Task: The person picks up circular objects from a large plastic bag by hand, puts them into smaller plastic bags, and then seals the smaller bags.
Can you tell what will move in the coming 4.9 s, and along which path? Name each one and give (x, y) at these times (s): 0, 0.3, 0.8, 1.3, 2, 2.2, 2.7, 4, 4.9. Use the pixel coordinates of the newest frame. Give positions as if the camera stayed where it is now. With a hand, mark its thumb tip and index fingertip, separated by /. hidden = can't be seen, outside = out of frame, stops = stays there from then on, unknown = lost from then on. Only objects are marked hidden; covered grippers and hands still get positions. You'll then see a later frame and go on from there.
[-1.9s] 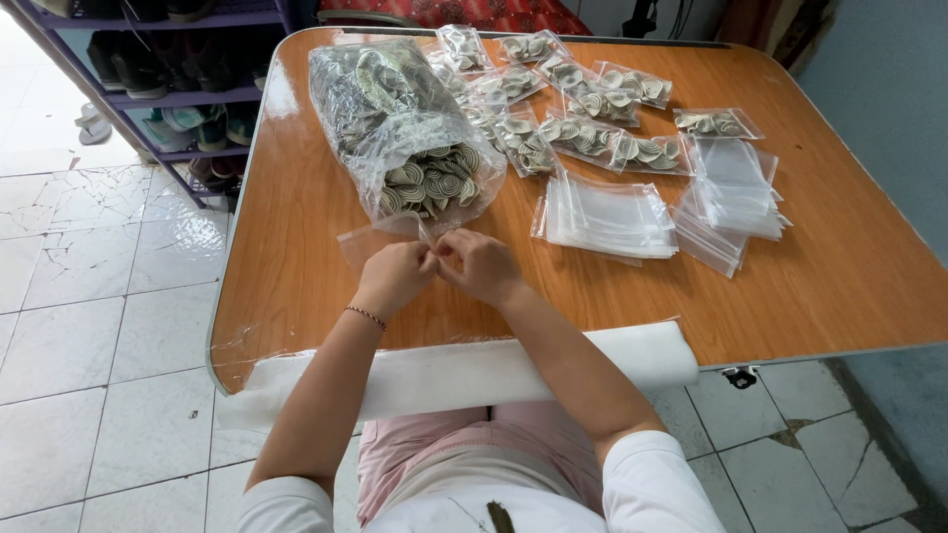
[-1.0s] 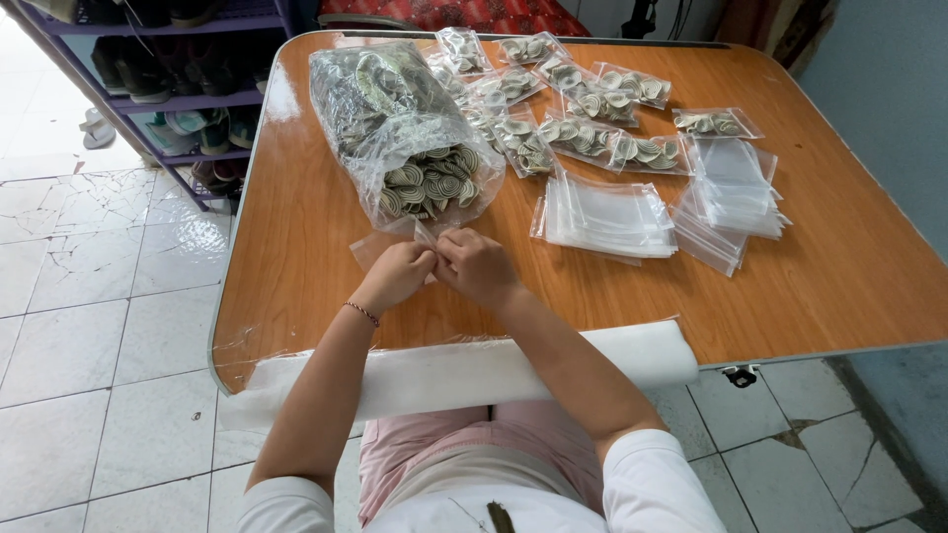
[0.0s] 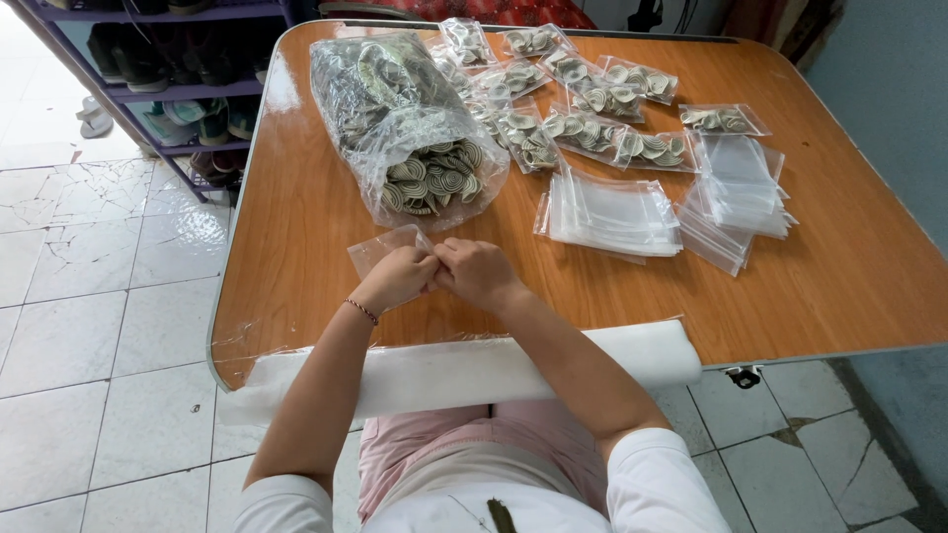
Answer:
small empty clear plastic bag: (388, 252) (391, 252) (395, 252) (396, 255) (397, 253) (397, 252) (391, 241) (418, 271) (421, 260)
left hand: (440, 261)/(437, 285) (442, 262)/(437, 285) (444, 260)/(436, 287) (442, 260)/(433, 285) (439, 250)/(440, 273) (440, 248)/(441, 272) (440, 244)/(443, 202) (449, 246)/(449, 237) (434, 228)/(429, 225)
right hand: (437, 269)/(451, 268) (441, 267)/(453, 269) (444, 264)/(456, 271) (442, 268)/(453, 271) (445, 253)/(457, 257) (445, 247)/(457, 254) (448, 242)/(448, 234) (455, 245)/(455, 236) (465, 228)/(476, 229)

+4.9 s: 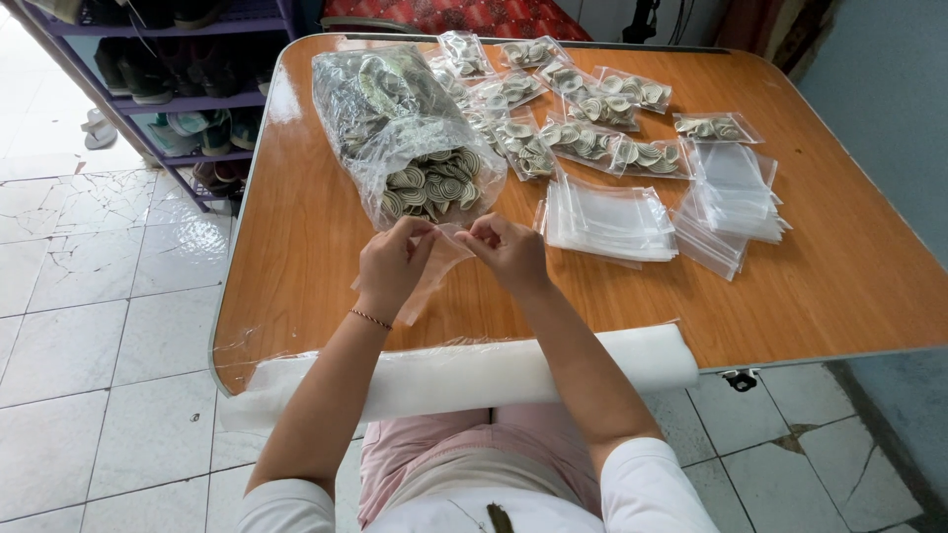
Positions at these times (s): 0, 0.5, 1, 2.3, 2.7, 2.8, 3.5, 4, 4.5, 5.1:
small empty clear plastic bag: (421, 266) (417, 270) (422, 268) (441, 266) (445, 266) (445, 263) (450, 211) (454, 196) (434, 210) (438, 214)
left hand: (434, 235)/(428, 232) (437, 238)/(432, 236) (439, 235)/(432, 234) (438, 233)/(440, 228) (437, 238)/(438, 234) (436, 237)/(436, 236) (448, 247)/(445, 253) (478, 268)/(477, 258) (435, 228)/(438, 217) (444, 236)/(440, 236)
right hand: (464, 235)/(475, 236) (446, 251)/(453, 239) (445, 244)/(450, 241) (454, 240)/(450, 232) (453, 239)/(449, 232) (456, 238)/(451, 233) (475, 226)/(471, 226) (475, 217)/(474, 208) (460, 229)/(464, 224) (461, 228)/(468, 223)

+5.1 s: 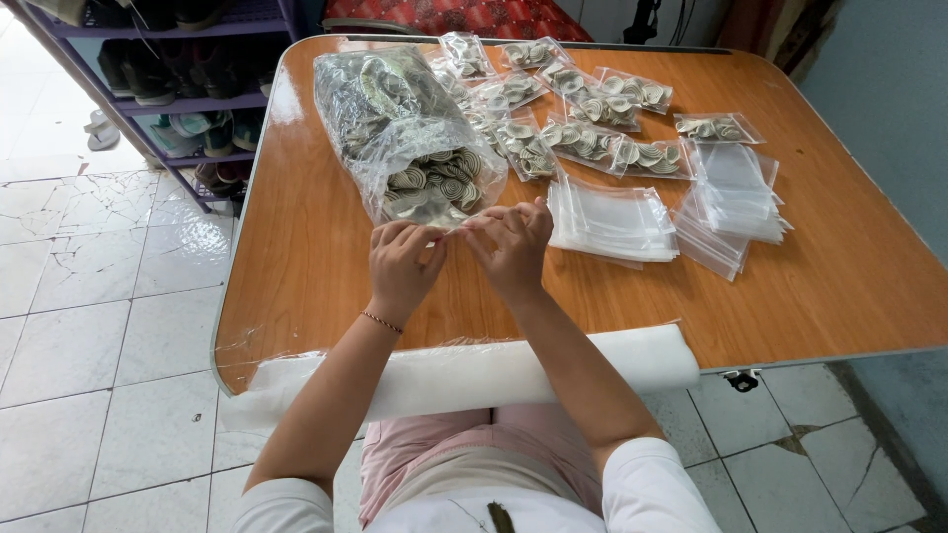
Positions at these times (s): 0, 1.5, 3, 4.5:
small empty clear plastic bag: (438, 216) (447, 239) (459, 203) (470, 214)
left hand: (444, 238)/(440, 238) (435, 231)/(436, 229) (395, 208)/(403, 200) (418, 228)/(416, 215)
right hand: (461, 230)/(468, 225) (451, 244)/(449, 233) (529, 197)/(521, 215) (523, 196)/(515, 211)

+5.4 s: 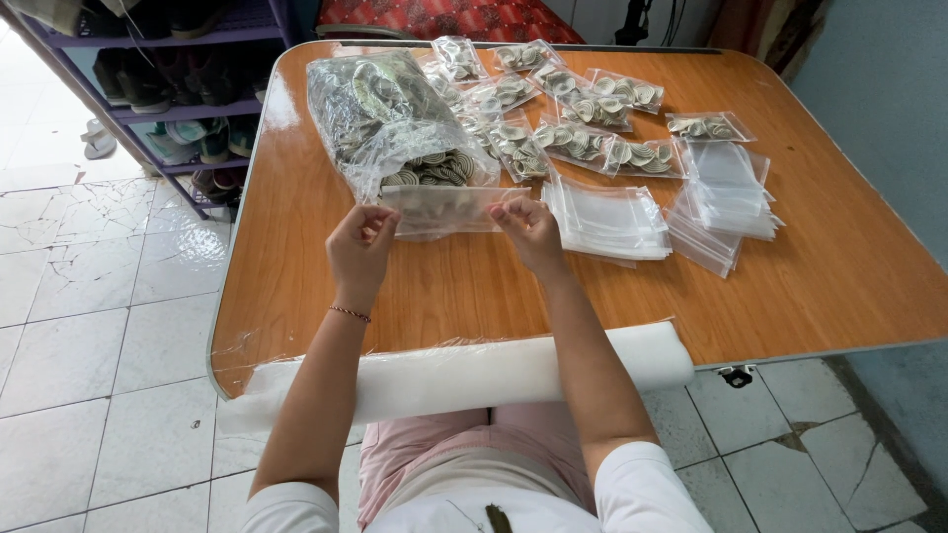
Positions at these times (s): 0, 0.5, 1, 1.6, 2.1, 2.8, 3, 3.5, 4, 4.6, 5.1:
left hand: (398, 215)/(392, 218) (392, 214)/(388, 212) (391, 212)/(385, 211) (394, 213)/(385, 213) (382, 232)/(385, 222) (380, 214)/(367, 209) (379, 214)/(375, 213) (391, 214)/(386, 215) (391, 212)/(387, 212) (378, 211)/(376, 209) (370, 206)/(367, 207)
right hand: (489, 210)/(492, 224) (491, 208)/(489, 208) (500, 212)/(488, 218) (512, 211)/(486, 200) (518, 211)/(497, 202) (515, 211)/(492, 196) (512, 214)/(488, 204) (512, 206)/(502, 194) (512, 206)/(508, 194) (496, 215)/(494, 195) (484, 231)/(479, 228)

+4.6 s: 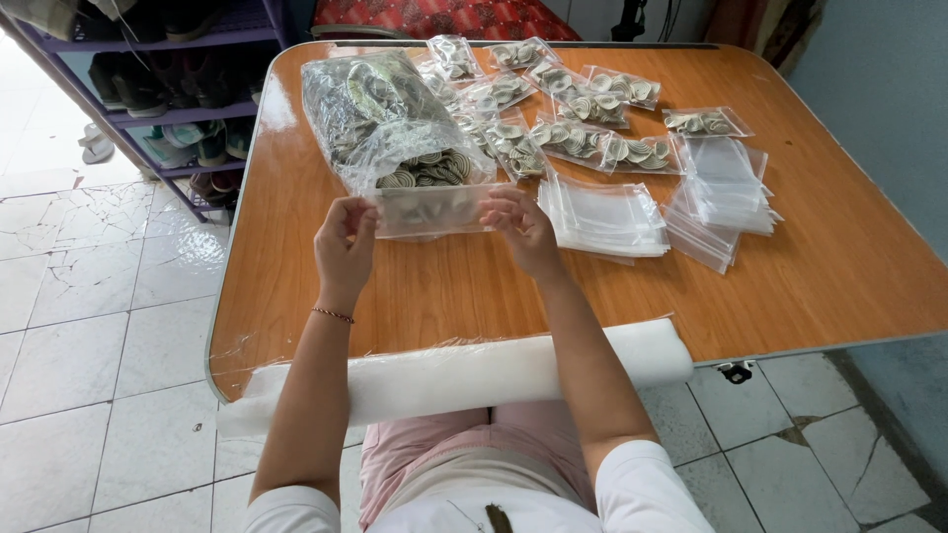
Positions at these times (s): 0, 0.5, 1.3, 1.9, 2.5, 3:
left hand: (373, 211)/(371, 209) (365, 206)/(362, 207) (365, 220)/(367, 212) (383, 215)/(371, 210) (387, 216)/(377, 216) (393, 221)/(378, 214)
right hand: (492, 213)/(490, 193) (480, 229)/(475, 227) (484, 229)/(475, 224) (491, 222)/(481, 218) stops

